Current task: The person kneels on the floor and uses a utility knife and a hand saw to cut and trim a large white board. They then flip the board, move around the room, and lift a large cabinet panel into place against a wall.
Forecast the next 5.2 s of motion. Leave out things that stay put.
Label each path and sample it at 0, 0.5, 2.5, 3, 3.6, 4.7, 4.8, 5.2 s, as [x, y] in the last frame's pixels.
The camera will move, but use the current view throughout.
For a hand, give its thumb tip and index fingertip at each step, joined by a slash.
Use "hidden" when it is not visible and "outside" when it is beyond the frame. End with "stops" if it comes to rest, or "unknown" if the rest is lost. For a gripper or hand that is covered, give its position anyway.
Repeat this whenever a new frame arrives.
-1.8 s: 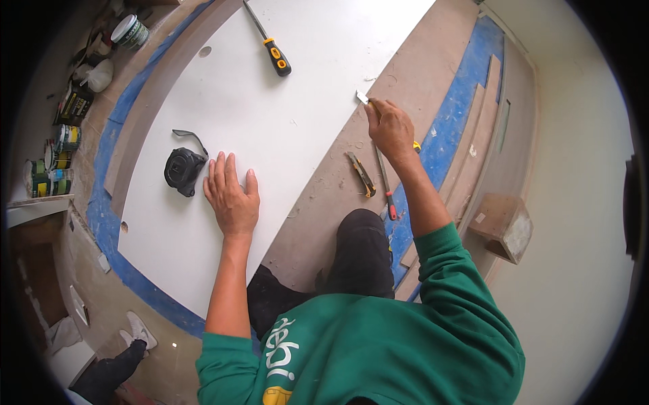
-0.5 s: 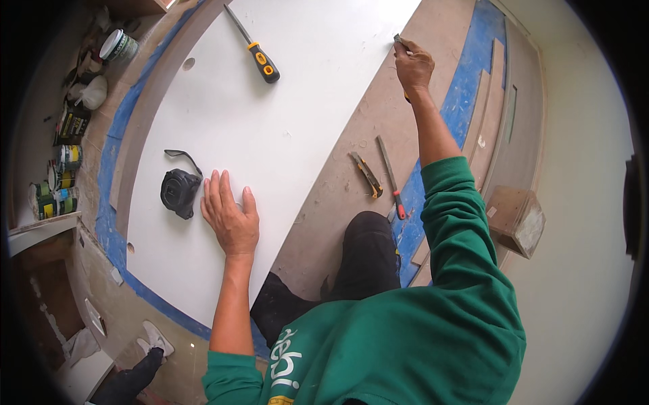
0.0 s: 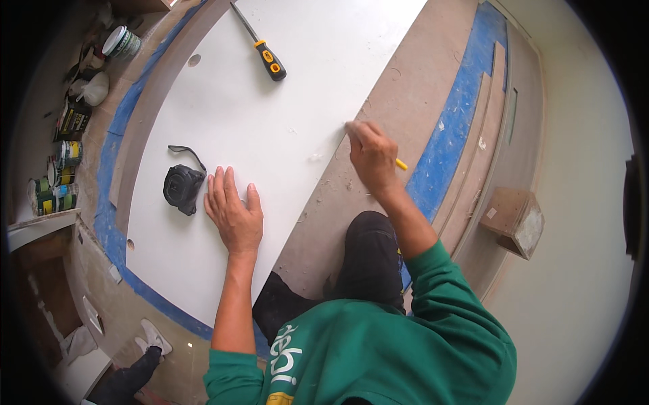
yellow utility knife: [383, 152] [370, 181] [338, 175] [335, 182] [357, 191] [305, 231] [286, 261] [304, 271]
left hand: [250, 188]/[228, 169] [250, 188]/[229, 169] [245, 195]/[224, 175] [248, 190]/[228, 170] [249, 183]/[228, 166] [192, 247]/[177, 227] unknown
right hand: [352, 129]/[349, 126] [336, 159]/[331, 157] [334, 152]/[336, 148] [325, 167]/[329, 162] [322, 175]/[319, 176] [292, 226]/[292, 225] [274, 257]/[274, 255] [271, 261]/[271, 260]

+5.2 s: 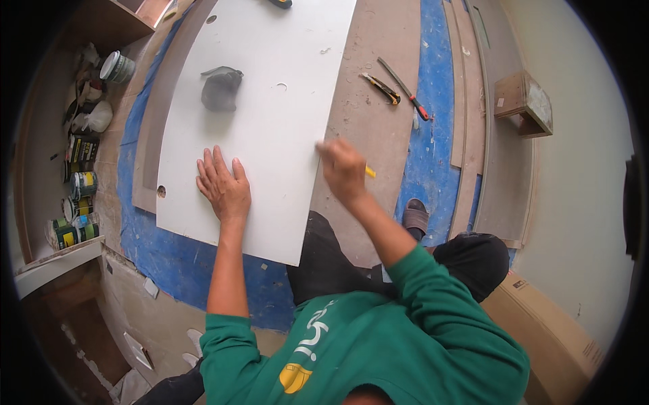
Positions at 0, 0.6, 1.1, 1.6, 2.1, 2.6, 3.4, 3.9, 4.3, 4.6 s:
yellow utility knife: [357, 166] [342, 245] [353, 112] [392, 212] [344, 155] stops
black tape measure: [220, 91] [220, 91] [220, 91] [220, 91] [241, 100] [355, 188] [428, 191] stops
file with black and yellow handle: [280, 3] [280, 3] [280, 3] [280, 3] [280, 3] [282, 13] [352, 153] stops
left hand: [236, 161]/[215, 148] [238, 156]/[217, 144] [241, 154]/[219, 142] [243, 129]/[200, 132] [256, 108]/[225, 90] [367, 219]/[371, 207] [306, 211]/[296, 184] [309, 200]/[297, 169] stops
right hand: [322, 150]/[322, 147] [307, 249]/[300, 246] [338, 108]/[339, 106] [395, 183]/[393, 183] [365, 63]/[366, 56] [302, 37]/[297, 38] [364, 192]/[366, 182] [424, 176]/[406, 170] [481, 167]/[462, 150] [604, 216]/[595, 191]

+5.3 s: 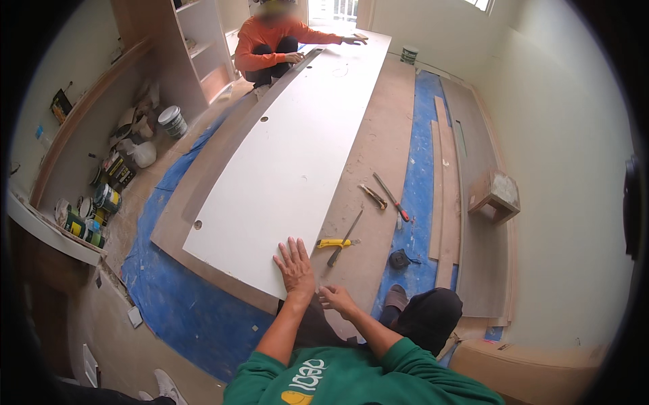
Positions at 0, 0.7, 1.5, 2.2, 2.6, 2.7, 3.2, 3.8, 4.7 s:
large white board with plywood back: [296, 150] [296, 150] [296, 150] [296, 150] [296, 150] [296, 150] [296, 150] [296, 150] [288, 112]
left hand: [305, 263]/[298, 239] [308, 265]/[295, 239] [307, 265]/[296, 240] [306, 261]/[299, 237] [306, 262]/[297, 239] [302, 262]/[295, 240] [300, 260]/[295, 241] [297, 260]/[294, 241] [232, 219]/[239, 168]
right hand: [319, 287]/[319, 290] [318, 272]/[305, 279] [317, 272]/[303, 278] [330, 264]/[322, 268] [313, 257]/[299, 258] [309, 258]/[296, 255] [308, 253]/[295, 251] [305, 251]/[294, 253] [277, 218]/[264, 224]

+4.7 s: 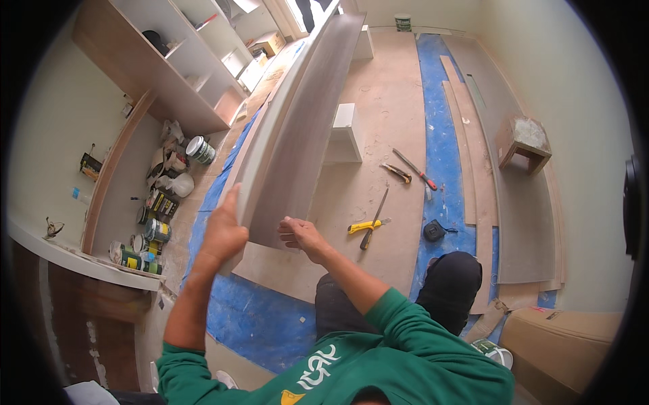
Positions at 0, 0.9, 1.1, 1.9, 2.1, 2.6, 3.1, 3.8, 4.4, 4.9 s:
large white board with plywood back: [276, 122] [210, 137] [246, 136] [289, 147] [295, 158] [288, 168] [277, 165] [292, 163] stops
yellow utility knife: [367, 226] [367, 226] [367, 226] [367, 226] [367, 226] [367, 226] [367, 226] [365, 231] [372, 218] [279, 166]
file with black and yellow handle: [373, 222] [373, 222] [373, 222] [373, 222] [373, 222] [373, 222] [373, 222] [375, 228] [381, 212] [285, 167]
left hand: [237, 226]/[235, 184] [131, 200]/[128, 163] [157, 213]/[154, 184] [229, 204]/[226, 197] [235, 203]/[231, 200] [234, 239]/[229, 237] [275, 232]/[266, 226] [267, 225]/[259, 219] stops
right hand: [285, 217]/[279, 224] [251, 206]/[248, 212] [278, 211]/[285, 210] [321, 215]/[335, 214] [323, 210]/[334, 208] [328, 207]/[339, 202] [308, 197]/[326, 188] [362, 228]/[381, 235] [367, 214]/[373, 211] [317, 167]/[320, 160]

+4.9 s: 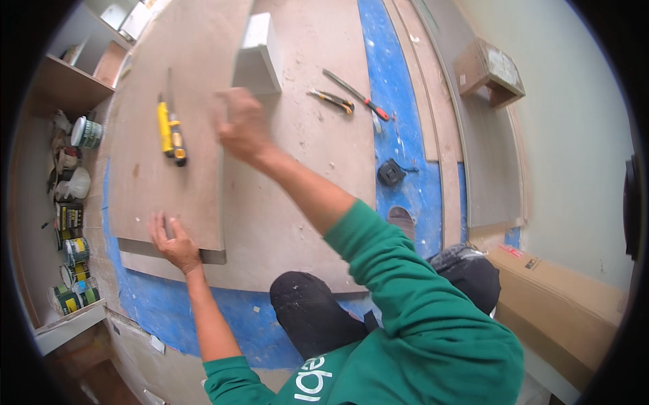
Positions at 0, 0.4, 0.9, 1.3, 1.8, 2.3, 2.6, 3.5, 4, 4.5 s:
black tape measure: [390, 173] [390, 173] [390, 173] [388, 172] [385, 172] [417, 187] [488, 258] outside [112, 352] hidden
file with red handle: [358, 95] [358, 95] [342, 128] [234, 54] [213, 60] stops
black and orange utility knife: [333, 100] [333, 100] [331, 111] [210, 53] [189, 63] stops
left hand: [172, 222]/[162, 215] [168, 227]/[159, 217] [175, 228]/[164, 218] [176, 214]/[164, 206] [170, 228]/[160, 218] [189, 229]/[176, 215] [192, 233]/[189, 225] unknown
right hand: [221, 111]/[224, 98] [346, 109]/[365, 90] [335, 125]/[339, 117] [224, 64]/[231, 41] [383, 180]/[390, 161] [419, 172]/[409, 181] [481, 195]/[443, 223] [277, 344]/[311, 338] [113, 300]/[147, 301] unknown

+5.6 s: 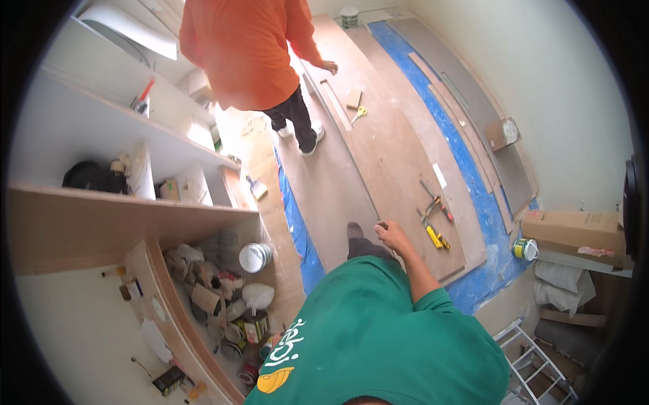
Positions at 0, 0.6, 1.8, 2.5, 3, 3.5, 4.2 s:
black tape measure: hidden hidden hidden [272, 45] [327, 93] [362, 221] [370, 239]
yellow-handled scissors: [359, 114] [359, 114] [340, 103] [276, 55] [328, 125] [390, 235] [442, 360]
left hand: [289, 329]/[284, 327] [240, 237]/[234, 240] [251, 84]/[253, 92] [268, 35]/[284, 54] [338, 83]/[342, 112] [377, 225]/[355, 249] [380, 245]/[375, 243]
right hand: [376, 224]/[377, 223] [364, 148]/[364, 151] [344, 106]/[351, 109] [281, 58]/[282, 60] [324, 127]/[333, 128] [331, 229]/[340, 229] [432, 359]/[437, 354]

